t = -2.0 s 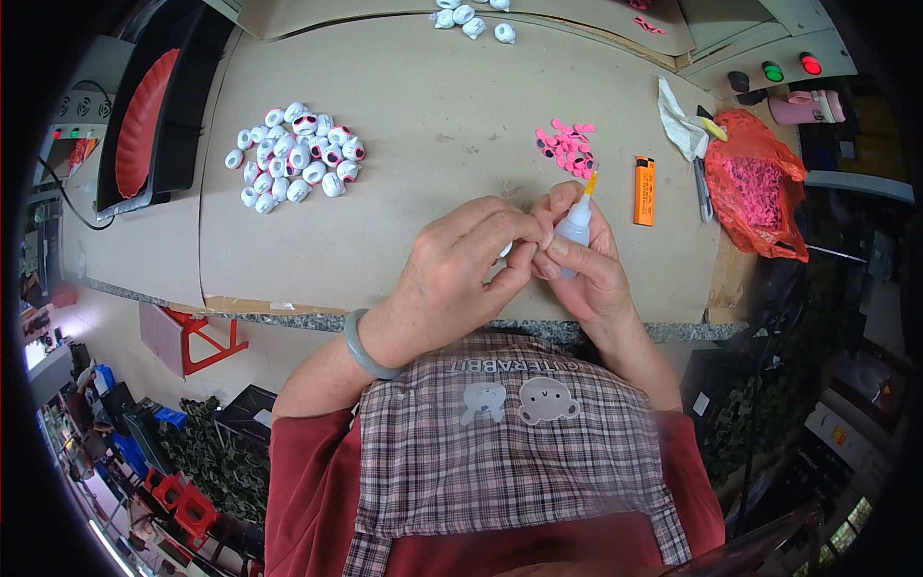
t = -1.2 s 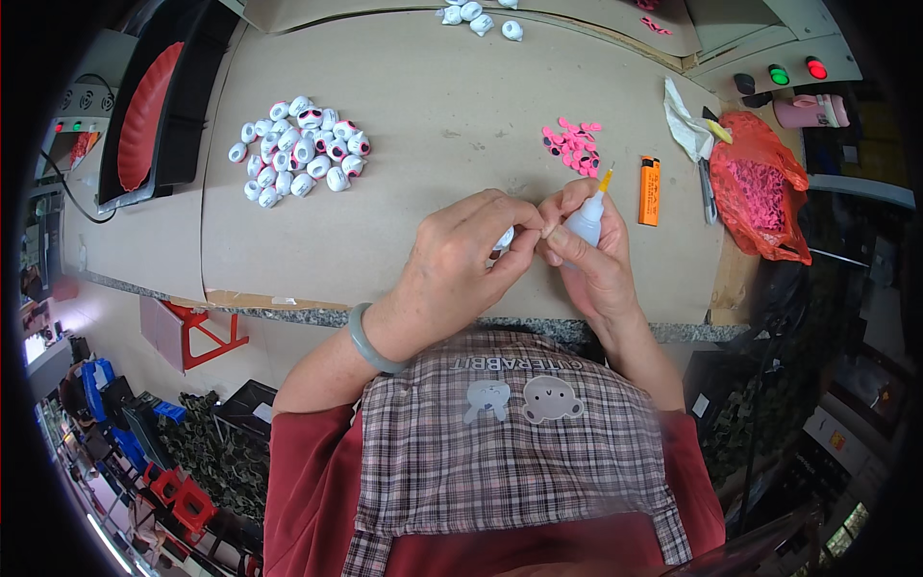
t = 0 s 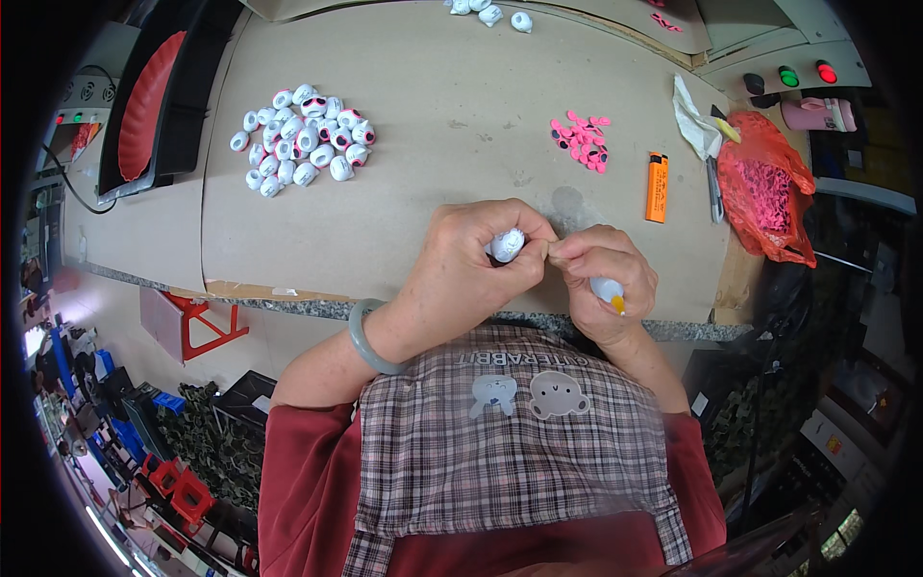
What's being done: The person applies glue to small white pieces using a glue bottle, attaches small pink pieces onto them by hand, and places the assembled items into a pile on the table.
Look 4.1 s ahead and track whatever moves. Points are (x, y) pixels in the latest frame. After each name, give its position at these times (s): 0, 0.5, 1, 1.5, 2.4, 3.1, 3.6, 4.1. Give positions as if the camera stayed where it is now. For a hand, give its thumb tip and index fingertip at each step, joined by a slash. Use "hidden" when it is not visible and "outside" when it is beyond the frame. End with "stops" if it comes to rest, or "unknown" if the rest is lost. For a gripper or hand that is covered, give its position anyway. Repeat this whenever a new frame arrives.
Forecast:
glue bottle with yellow nozzle: (606, 288) (621, 275) (610, 240) (615, 281) (607, 237) (603, 251) (606, 286) (611, 298)
right hand: (550, 252)/(575, 255) (556, 257)/(580, 262) (565, 242)/(583, 230) (553, 263)/(574, 261) (571, 252)/(588, 231) (553, 245)/(572, 236) (555, 249)/(573, 252) (548, 269)/(575, 271)

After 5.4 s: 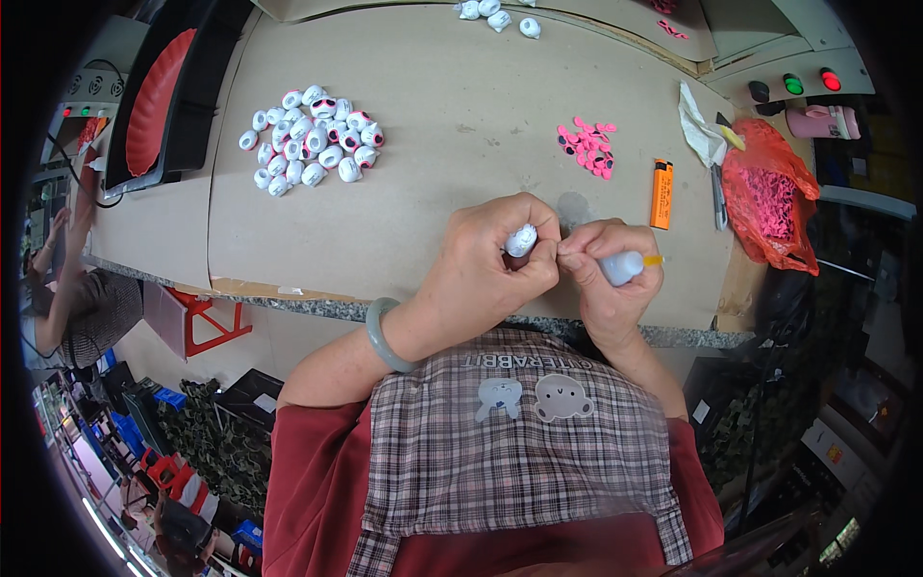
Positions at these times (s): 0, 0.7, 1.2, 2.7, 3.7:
glue bottle with yellow nozzle: (622, 267) (607, 232) (600, 235) (596, 233) (602, 239)
left hand: (548, 248)/(544, 243) (535, 258)/(538, 261) (564, 242)/(570, 229) (540, 248)/(549, 240) (534, 248)/(547, 243)
right hand: (562, 254)/(594, 245) (610, 238)/(596, 190) (596, 236)/(586, 189) (573, 258)/(582, 215) (555, 254)/(576, 231)

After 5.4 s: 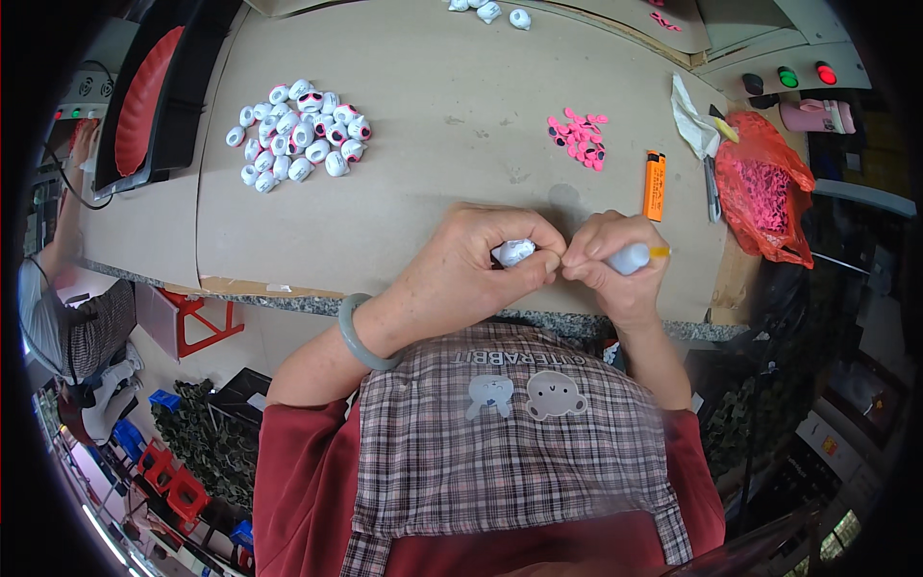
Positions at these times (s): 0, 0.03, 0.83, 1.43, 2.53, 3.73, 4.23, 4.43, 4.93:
glue bottle with yellow nozzle: (629, 258) (629, 253) (605, 233) (588, 232) (619, 277) (612, 250) (617, 298) (623, 274) (597, 242)
left hand: (544, 266)/(555, 264) (547, 265)/(559, 263) (534, 243)/(546, 244) (550, 245)/(552, 238) (553, 251)/(555, 248) (544, 232)/(546, 227) (557, 251)/(563, 252) (554, 261)/(566, 270) (516, 225)/(521, 251)
right hand: (562, 270)/(584, 258) (567, 267)/(591, 252) (579, 253)/(589, 225) (577, 239)/(580, 216) (555, 255)/(583, 247) (556, 240)/(582, 230) (556, 262)/(576, 263) (561, 267)/(584, 257) (582, 250)/(578, 225)

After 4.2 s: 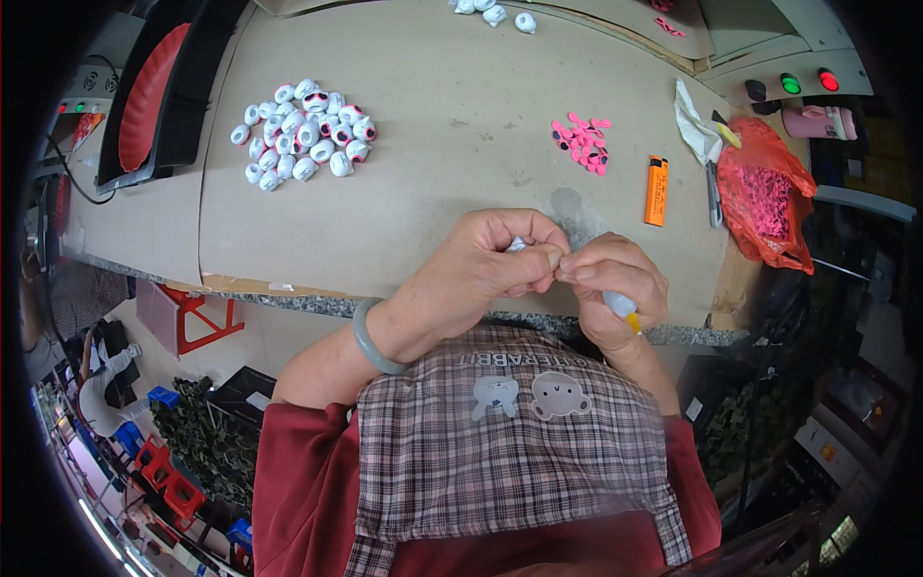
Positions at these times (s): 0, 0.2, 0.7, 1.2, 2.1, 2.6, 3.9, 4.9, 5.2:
glue bottle with yellow nozzle: (619, 303) (626, 280) (599, 248) (584, 264) (580, 263) (591, 263) (616, 268) stops
small white figurine head: (516, 247) (528, 251) (507, 257) (486, 263) (491, 248) (501, 246) (513, 237) stops
left hand: (560, 255)/(566, 257) (557, 266)/(568, 274) (519, 229)/(524, 255) (519, 253)/(525, 265) (494, 275)/(512, 233) (509, 259)/(521, 233) (506, 251)/(517, 219) stops
right hand: (559, 267)/(579, 268) (564, 272)/(587, 262) (585, 255)/(581, 230) (566, 273)/(548, 229) (577, 269)/(561, 205) (594, 269)/(586, 225) (625, 282)/(644, 220) (603, 277)/(630, 224) (606, 276)/(632, 224)

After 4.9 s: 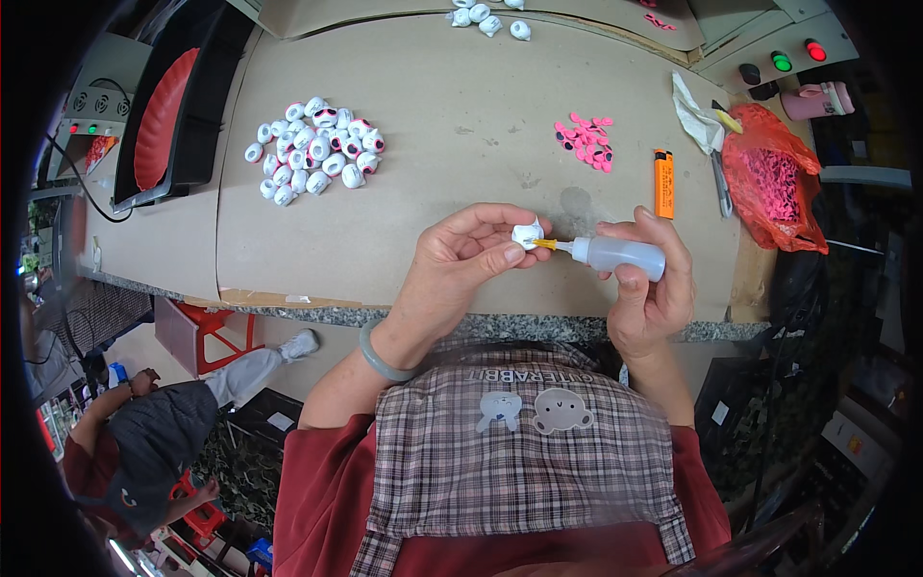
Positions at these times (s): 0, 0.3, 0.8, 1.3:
right hand: (615, 266)/(637, 211) (617, 265)/(639, 211) (611, 265)/(635, 212) (646, 254)/(655, 200)

